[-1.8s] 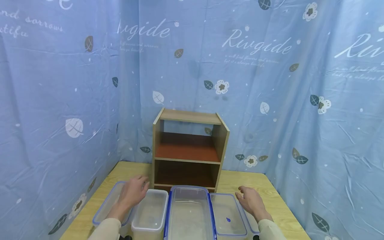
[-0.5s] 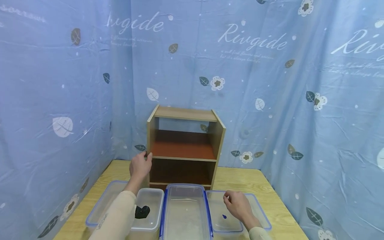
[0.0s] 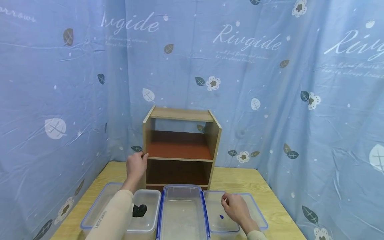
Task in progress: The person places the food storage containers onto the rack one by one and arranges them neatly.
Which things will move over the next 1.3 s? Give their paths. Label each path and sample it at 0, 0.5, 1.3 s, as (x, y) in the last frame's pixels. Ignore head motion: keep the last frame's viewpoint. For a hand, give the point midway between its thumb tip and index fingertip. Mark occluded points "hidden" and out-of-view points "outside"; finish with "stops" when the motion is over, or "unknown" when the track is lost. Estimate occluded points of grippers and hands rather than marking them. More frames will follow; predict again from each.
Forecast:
right hand: (223, 202) (219, 205) (212, 219)

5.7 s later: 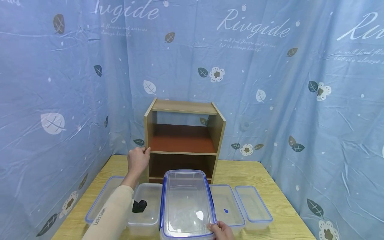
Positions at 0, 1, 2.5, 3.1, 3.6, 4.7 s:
large clear container with blue latches: hidden (188, 189) (198, 133) (196, 123) (194, 120) (191, 110)

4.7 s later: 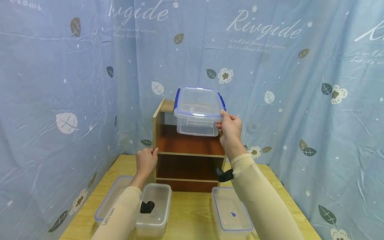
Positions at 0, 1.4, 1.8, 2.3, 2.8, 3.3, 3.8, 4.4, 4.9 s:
large clear container with blue latches: (200, 110) (198, 103) (197, 100) stops
right hand: (224, 113) (221, 107) (215, 106) (214, 113) (230, 144) (238, 159) (238, 178) (247, 200) (249, 205)

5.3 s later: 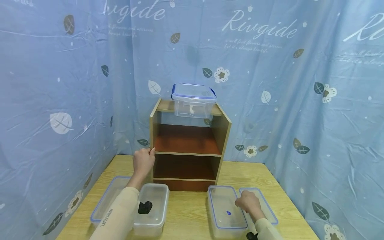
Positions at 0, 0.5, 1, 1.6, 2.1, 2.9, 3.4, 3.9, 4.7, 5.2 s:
blue-rimmed container with blue vent: (227, 210) (226, 210) (224, 209) (220, 208) (217, 207) (215, 207) (211, 202) (209, 198) (201, 185) (196, 172)
right hand: (243, 206) (242, 206) (239, 210) (236, 209) (233, 208) (229, 206) (225, 202) (222, 198) (217, 184) (212, 171)

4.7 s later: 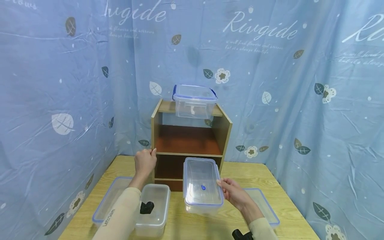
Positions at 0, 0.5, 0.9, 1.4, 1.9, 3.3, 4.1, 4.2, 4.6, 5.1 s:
blue-rimmed container with blue vent: (203, 185) (198, 172) (191, 163) (186, 156) (185, 150) (180, 144) (182, 142) (181, 141) (178, 138) (175, 136)
right hand: (218, 184) (213, 171) (207, 162) (201, 155) (202, 148) (187, 161) (189, 160) (187, 159) (184, 157) (182, 154)

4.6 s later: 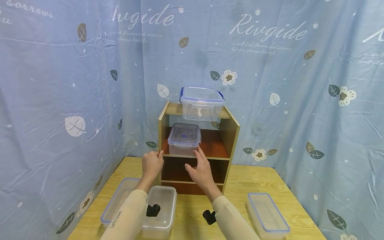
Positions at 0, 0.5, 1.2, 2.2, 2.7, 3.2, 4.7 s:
right hand: (190, 158) (188, 155) (185, 155) (204, 162) (202, 177) (195, 194) (172, 216)

